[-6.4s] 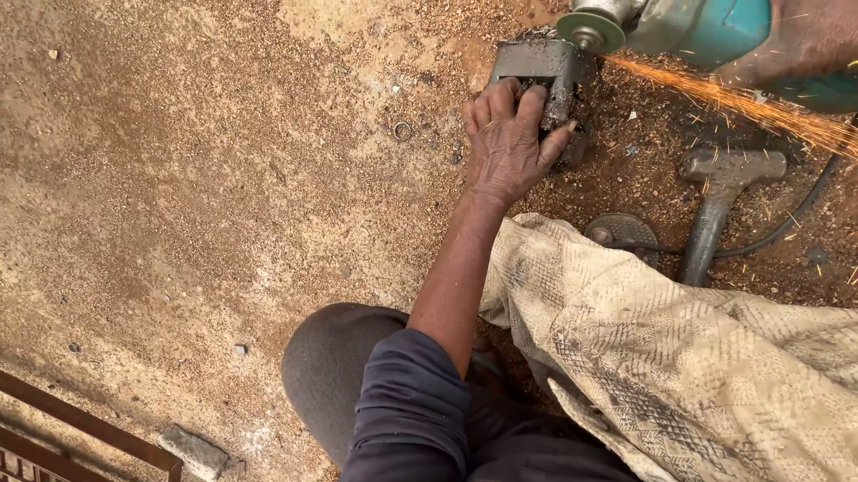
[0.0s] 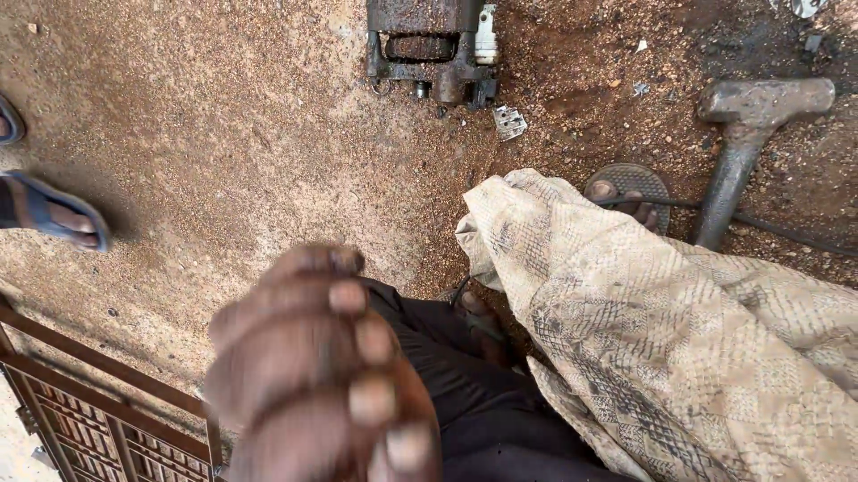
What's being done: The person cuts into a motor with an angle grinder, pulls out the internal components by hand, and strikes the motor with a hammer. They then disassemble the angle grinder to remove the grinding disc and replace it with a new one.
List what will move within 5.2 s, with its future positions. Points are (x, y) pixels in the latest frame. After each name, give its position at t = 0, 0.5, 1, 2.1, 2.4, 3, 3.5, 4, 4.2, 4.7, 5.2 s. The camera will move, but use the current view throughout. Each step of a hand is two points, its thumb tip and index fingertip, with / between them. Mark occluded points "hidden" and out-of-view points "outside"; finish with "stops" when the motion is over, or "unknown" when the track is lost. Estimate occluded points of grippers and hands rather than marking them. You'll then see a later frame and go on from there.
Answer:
steel hammer: (740, 147) (740, 147) (740, 147) (759, 115) (637, 79) (727, 46) (770, 106) stops
motor stator with copper windings: (422, 16) (422, 16) (422, 16) (422, 16) (324, 55) (350, 27) (390, 18) (432, 158) (472, 179) (475, 151) (469, 161)
motor frame with rotor: (436, 74) (436, 74) (436, 74) (436, 74) (350, 148) (367, 102) (391, 81) (364, 113) (386, 140) (461, 144) (350, 146)
ribbed white plastic piece: (485, 37) (485, 37) (485, 37) (485, 37) (401, 103) (387, 19) (417, 6) hidden hidden hidden (456, 246)
left hand: (396, 338)/(378, 346) (83, 462)/(113, 452) (268, 170)/(297, 175) (355, 79)/(336, 79) (389, 85)/(378, 94) (416, 95)/(407, 110) (440, 112)/(421, 109) (412, 103)/(427, 149) (424, 117)/(431, 139) (488, 137)/(474, 154) (371, 148)/(400, 154)

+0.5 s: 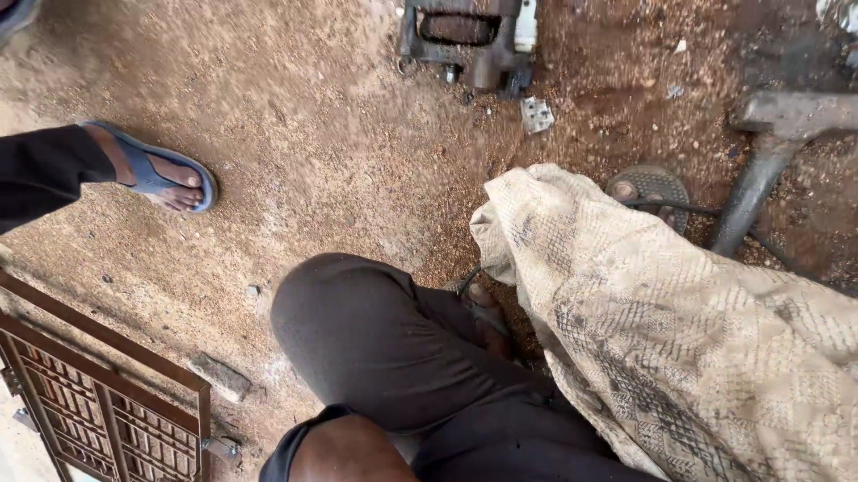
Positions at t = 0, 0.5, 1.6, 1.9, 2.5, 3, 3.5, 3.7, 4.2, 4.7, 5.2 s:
steel hammer: (767, 158) (767, 158) (750, 176) (658, 128) (724, 121) (758, 167) stops
motor stator with copper windings: (459, 11) (459, 11) (459, 11) (465, 74) (458, 73) (475, 75) (498, 187) (526, 207) (514, 184) (498, 197) (501, 202)
motor frame with rotor: (466, 56) (466, 56) (466, 56) (512, 119) (528, 124) (536, 126) (549, 150) (570, 166) (571, 148) (471, 137) (474, 157)
ribbed white plastic piece: (526, 27) (526, 27) (526, 27) (551, 94) (545, 70) (548, 72) hidden hidden hidden (509, 239) (509, 239)
left hand: (93, 438)/(118, 436) (334, 178)/(353, 188) (414, 117)/(393, 115) (441, 124)/(429, 131) (460, 136)/(449, 148) (481, 151)/(462, 148) (459, 141)/(465, 181) (469, 152)/(471, 172) (525, 172)/(508, 187) (410, 178)/(435, 186) (411, 189)/(430, 193)

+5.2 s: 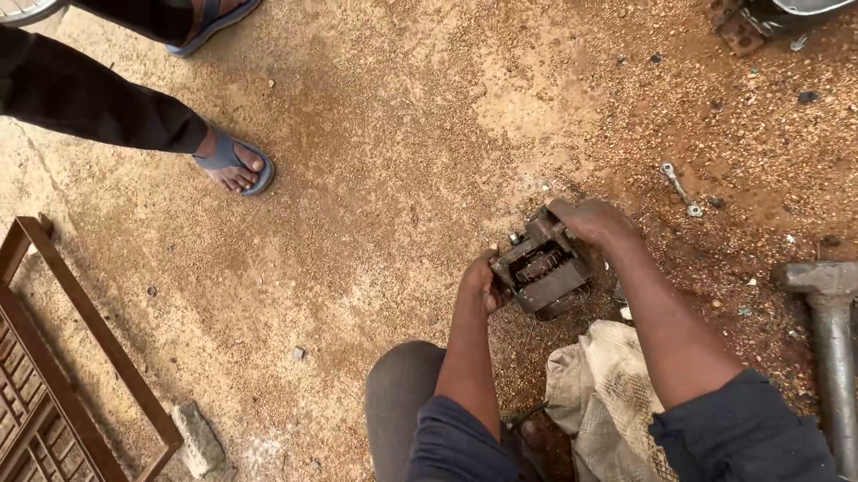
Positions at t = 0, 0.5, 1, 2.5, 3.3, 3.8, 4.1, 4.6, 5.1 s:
steel hammer: (831, 328) (831, 328) (831, 328) (831, 328) (831, 328) (831, 328) (831, 328) (831, 328) (811, 288)
motor stator with copper windings: (552, 285) (585, 301) (564, 282) (564, 282) (564, 282) (575, 270) (579, 264) (607, 240) (594, 243)
motor frame with rotor: (534, 244) (596, 259) (583, 261) hidden hidden hidden hidden hidden hidden
left hand: (487, 250)/(500, 258) (557, 261)/(560, 267) (533, 220)/(533, 207) (432, 151)/(428, 149) (511, 181)/(504, 182) (529, 244)/(532, 256) (537, 232)/(539, 240) (563, 211)/(556, 209) (536, 251)/(525, 258)
right hand: (554, 197)/(586, 208) (656, 214)/(625, 234) (660, 167)/(677, 150) outside (690, 184)/(695, 179) (605, 220)/(617, 230) (613, 230)/(610, 244) (652, 251)/(656, 237) (791, 292)/outside

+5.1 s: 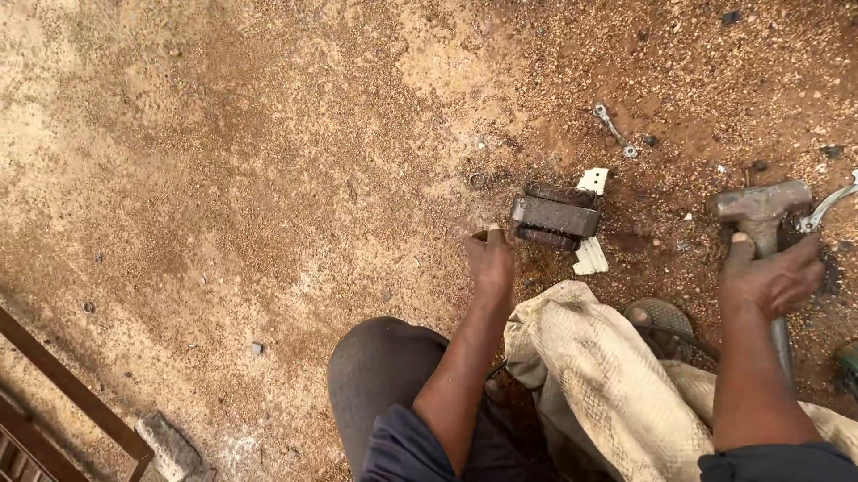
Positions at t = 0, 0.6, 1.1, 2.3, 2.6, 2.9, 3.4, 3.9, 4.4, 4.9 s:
steel hammer: (764, 241) (737, 231) (627, 224) (669, 228) (639, 233) (642, 221) (611, 218) (553, 157) (560, 135) (606, 155)
motor stator with copper windings: (555, 216) (561, 215) (567, 209) (566, 214) (570, 202) (548, 204) (504, 176) (493, 176) (493, 180) (482, 172)
left hand: (497, 232)/(487, 238) (536, 234)/(542, 241) (547, 227)/(538, 231) (555, 229)/(546, 231) (552, 226)/(534, 228) (540, 211)/(545, 235) (459, 197)/(478, 185) (464, 193)/(486, 187) (466, 193)/(489, 194) (490, 189)/(497, 190)
right hand: (743, 242)/(817, 233) (726, 230)/(737, 243) (619, 229)/(649, 230) (647, 235)/(665, 243) (617, 240)/(638, 251) (621, 230)/(630, 241) (594, 235)/(607, 248) (528, 175)/(554, 179) (523, 163)/(555, 169) (573, 172)/(591, 188)

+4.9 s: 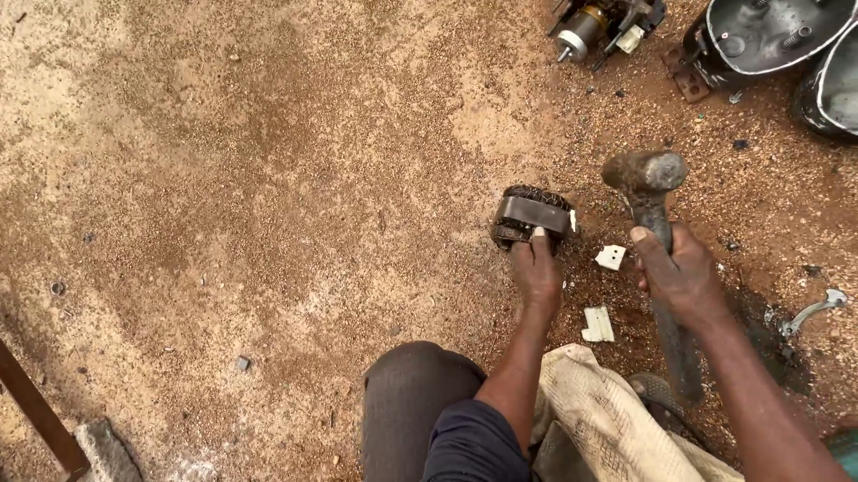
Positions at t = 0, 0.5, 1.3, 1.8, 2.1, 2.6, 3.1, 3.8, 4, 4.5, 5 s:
steel hammer: (653, 228) (640, 237) (630, 232) (694, 217) (713, 220) stops
motor stator with copper windings: (534, 217) (553, 231) (554, 246) (556, 231) (561, 208) stops
left hand: (536, 235)/(539, 237) (513, 238)/(528, 226) (517, 246)/(536, 240) (517, 240)/(534, 239) (472, 244)/(484, 249) (457, 209)/(456, 211) (473, 208)/(458, 212) (485, 225)/(459, 213) (485, 219)/(461, 212) (579, 237)/(561, 199) (556, 305)/(529, 269)
right hand: (635, 234)/(642, 252) (622, 248)/(633, 253) (604, 249)/(629, 262) (661, 230)/(688, 231) outside outside outside outside outside (815, 434)/outside (756, 435)/(790, 392)

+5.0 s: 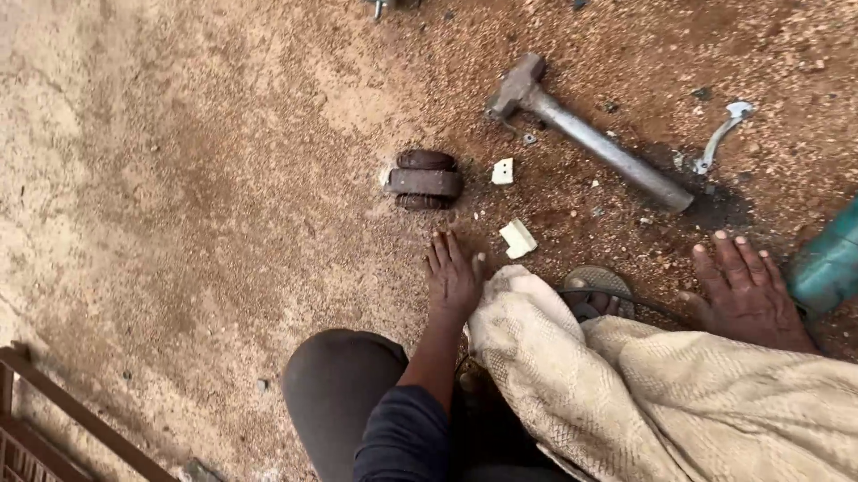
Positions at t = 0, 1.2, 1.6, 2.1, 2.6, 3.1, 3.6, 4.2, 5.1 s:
curved metal bracket: (719, 135) (719, 135) (719, 135) (719, 135) (719, 135) (719, 135) (719, 135) (719, 135) (667, 215)
left hand: (477, 257)/(445, 235) (410, 267)/(365, 269) (365, 224)/(368, 214) (419, 194)/(498, 142) (554, 143)/(586, 124) (584, 151)/(623, 128) (540, 169)/(621, 133) (633, 185)/(646, 168) (547, 201)/(584, 193)
right hand: (688, 302)/(701, 249) (713, 221)/(757, 174) (614, 273)/(627, 226) (683, 246)/(705, 198) (617, 177)/(595, 116) (620, 192)/(597, 140) (668, 265)/(676, 216) (661, 222)/(633, 161) (701, 261)/(706, 232)

